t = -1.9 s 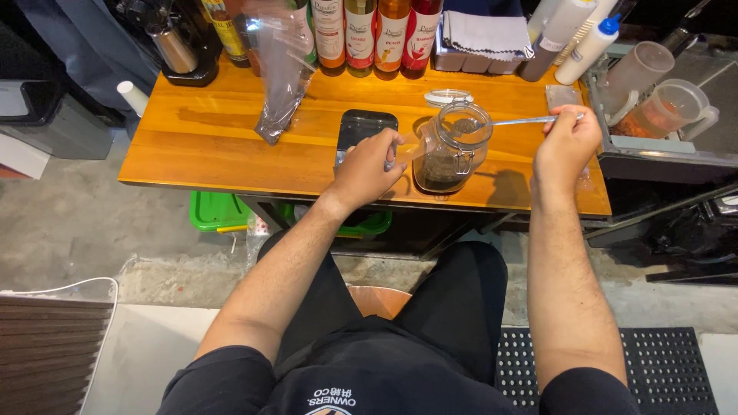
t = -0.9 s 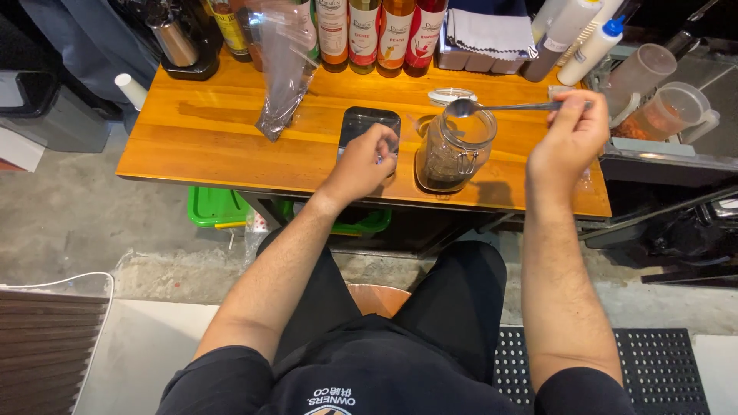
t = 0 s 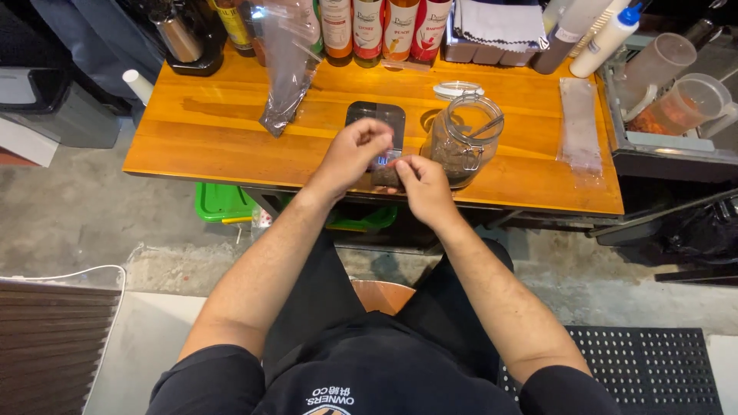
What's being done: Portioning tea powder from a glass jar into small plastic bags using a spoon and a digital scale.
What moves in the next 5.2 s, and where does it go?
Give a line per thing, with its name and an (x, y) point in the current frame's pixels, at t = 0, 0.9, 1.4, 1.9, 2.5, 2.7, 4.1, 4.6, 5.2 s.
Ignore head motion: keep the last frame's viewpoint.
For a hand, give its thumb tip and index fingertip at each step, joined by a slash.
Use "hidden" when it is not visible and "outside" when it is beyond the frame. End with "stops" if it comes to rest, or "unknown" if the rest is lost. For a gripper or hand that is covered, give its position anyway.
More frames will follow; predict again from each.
small clear plastic bag: (385, 161) (369, 112) (369, 112) (369, 112) (369, 112) (366, 109) (286, 87) stops
left hand: (392, 138)/(391, 132) (327, 112)/(324, 102) (322, 130)/(323, 126) (322, 129)/(324, 126) (350, 92)/(339, 106) (359, 91)/(355, 97) (298, 134)/(253, 84) (307, 118)/(256, 74) (286, 131)/(249, 111)
right hand: (397, 163)/(385, 165) (415, 242)/(416, 243) (527, 402)/outside unknown

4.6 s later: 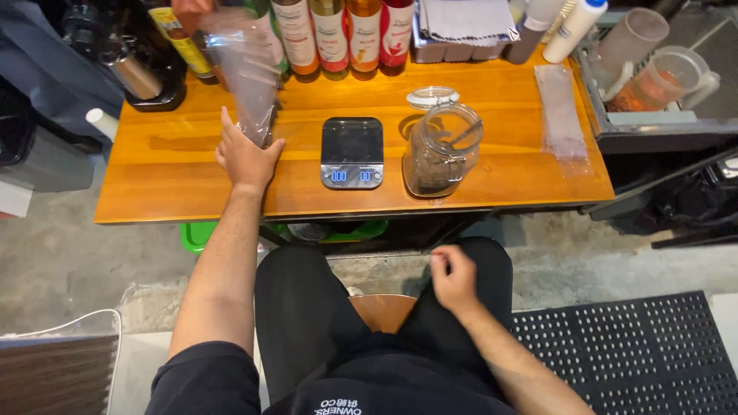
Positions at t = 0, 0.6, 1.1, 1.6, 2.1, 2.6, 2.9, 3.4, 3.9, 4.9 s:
small clear plastic bag: hidden hidden (561, 118) (488, 232) (390, 280) (385, 269) (381, 273) (386, 258) (389, 257) (380, 262)
left hand: (280, 143)/(219, 107) (258, 163)/(216, 148) (270, 172)/(250, 157) (315, 219)/(305, 205) (384, 288)/(388, 283) (373, 279)/(374, 278) (376, 279)/(372, 279) (378, 270)/(364, 276) (355, 266)/(358, 262) (340, 266)/(337, 269)
right hand: (437, 255)/(433, 253) (544, 151)/(559, 142) (566, 149)/(564, 146) (497, 228)/(488, 232) (402, 277)/(394, 277) (398, 287)/(407, 271) (385, 289)/(380, 266) (392, 280)/(393, 262) (405, 267)/(401, 263) (414, 265)/(394, 257)

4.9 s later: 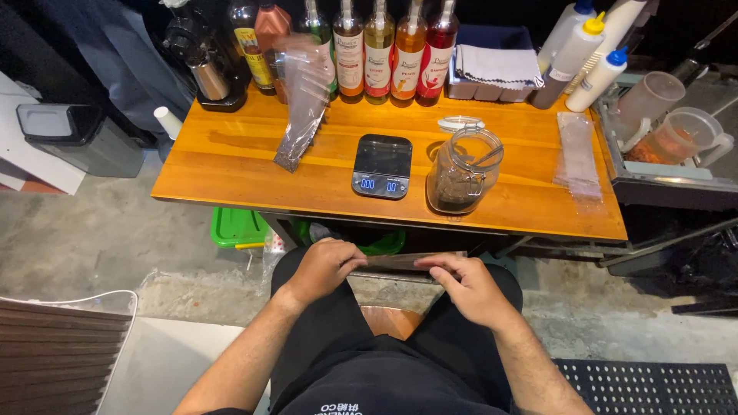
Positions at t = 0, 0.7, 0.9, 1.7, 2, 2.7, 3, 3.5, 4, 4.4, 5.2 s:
long metal spoon: (484, 158) (484, 158) (484, 158) (484, 158) (484, 158) (484, 158) (484, 158) (484, 158) (476, 157) (470, 150) (503, 149)
small clear plastic bag: (401, 262) (399, 261) (400, 257) (395, 273) (399, 282) (404, 275) (404, 275) (403, 241) (389, 223) stops
left hand: (364, 262)/(360, 265) (357, 253)/(366, 252) (357, 251)/(367, 248) (394, 289)/(403, 255) (404, 302)/(408, 288) (404, 290)/(410, 273) (403, 290)/(412, 270) (399, 264)/(405, 239) (393, 249)/(393, 222) (392, 249)/(393, 224) (397, 244)/(399, 219)
right hand: (433, 266)/(415, 257) (433, 264)/(415, 255) (438, 264)/(419, 251) (417, 281)/(400, 269) (409, 291)/(392, 287) (413, 283)/(400, 268) (413, 283)/(404, 271) (502, 180)/(502, 182) (484, 151)/(481, 145) (477, 144)/(472, 147) (532, 125)/(516, 133)

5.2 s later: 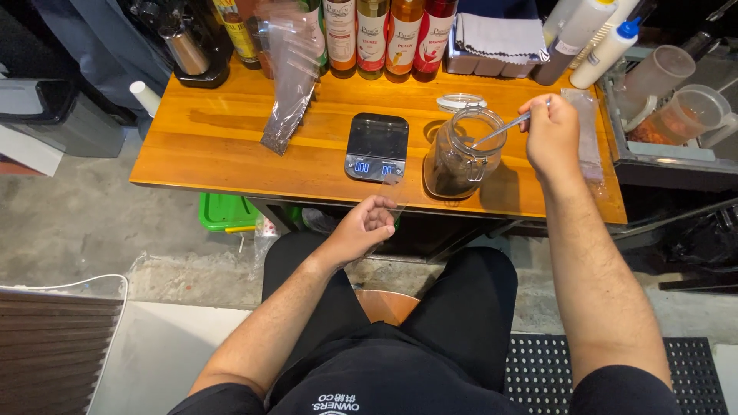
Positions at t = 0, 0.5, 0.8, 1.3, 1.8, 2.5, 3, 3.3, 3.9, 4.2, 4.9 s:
long metal spoon: (505, 128) (529, 123) (552, 107) (499, 124) (510, 107) (488, 139) (517, 130) (533, 123) (507, 124) (473, 138) (536, 105)
small clear plastic bag: (386, 207) (407, 196) (419, 192) (420, 189) (417, 188) (392, 183) (407, 188) (414, 191) (423, 192) (418, 192) (400, 189)
left hand: (392, 230)/(394, 203) (420, 194)/(426, 178) (429, 187)/(441, 180) (424, 174)/(440, 173) (412, 169)/(436, 168) (395, 173)/(411, 162) (408, 173)/(429, 166) (414, 176)/(436, 171) (423, 179)/(443, 174) (418, 172)/(443, 179) (405, 180)/(424, 168)
right hand: (538, 102)/(520, 111) (576, 110)/(562, 111) (609, 97)/(596, 93) (545, 101)/(532, 105) (573, 76)/(549, 87) (501, 116)/(489, 128) (563, 115)/(547, 116) (584, 111)/(569, 111) (557, 103)/(543, 106) (516, 103)/(498, 113) (593, 86)/(573, 92)

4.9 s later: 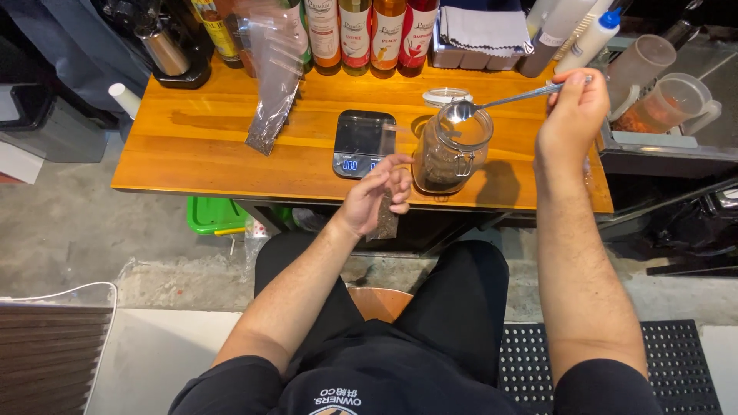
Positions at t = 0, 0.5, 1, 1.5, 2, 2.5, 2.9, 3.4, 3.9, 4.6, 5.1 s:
long metal spoon: (518, 97) (463, 132) (504, 123) (515, 118) (522, 116) (512, 117) (468, 136) (476, 125) (474, 132) stops
small clear plastic bag: (386, 184) (364, 176) (382, 186) (395, 189) (394, 189) (400, 196) (400, 198) (397, 199) (367, 182) (393, 197) (398, 213)
left hand: (391, 176)/(410, 163) (361, 172)/(380, 149) (383, 176)/(405, 157) (399, 179)/(419, 162) (395, 176)/(419, 162) (405, 179)/(427, 174) (401, 182)/(428, 173) (397, 181)/(425, 172) (352, 172)/(378, 147) (384, 196)/(389, 169) (394, 200)/(397, 192)
right hand: (572, 76)/(553, 82) (468, 121)/(462, 126) (547, 103)/(533, 104) (569, 104)/(553, 105) (573, 102)/(557, 104) (563, 103)/(552, 102) (516, 109)/(500, 114) (532, 99)/(513, 106) (502, 127)/(507, 116) (408, 200)/(403, 198) (408, 197)/(403, 199)

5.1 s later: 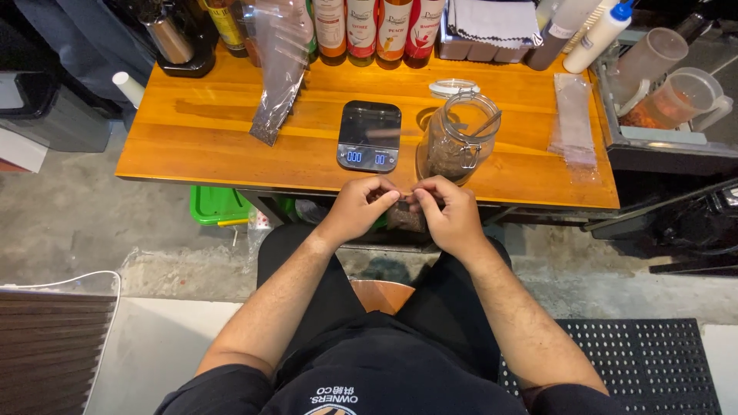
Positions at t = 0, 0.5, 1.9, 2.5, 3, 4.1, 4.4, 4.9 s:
small clear plastic bag: (404, 207) (375, 143) (380, 115) (379, 115) (364, 168) (371, 231) (364, 240) (369, 223)
left hand: (400, 194)/(403, 186) (372, 145)/(373, 145) (369, 74)/(366, 80) (378, 85)/(373, 92) (373, 141)/(376, 146) (357, 246)/(364, 249) (349, 241)/(360, 246) (351, 240)/(354, 237)
right hand: (414, 191)/(409, 193) (417, 220)/(417, 211) (402, 276)/(395, 272) (396, 272)/(397, 271) (404, 244)/(397, 230) (502, 116)/(509, 110) (488, 112)/(495, 108) (478, 118)/(484, 114)

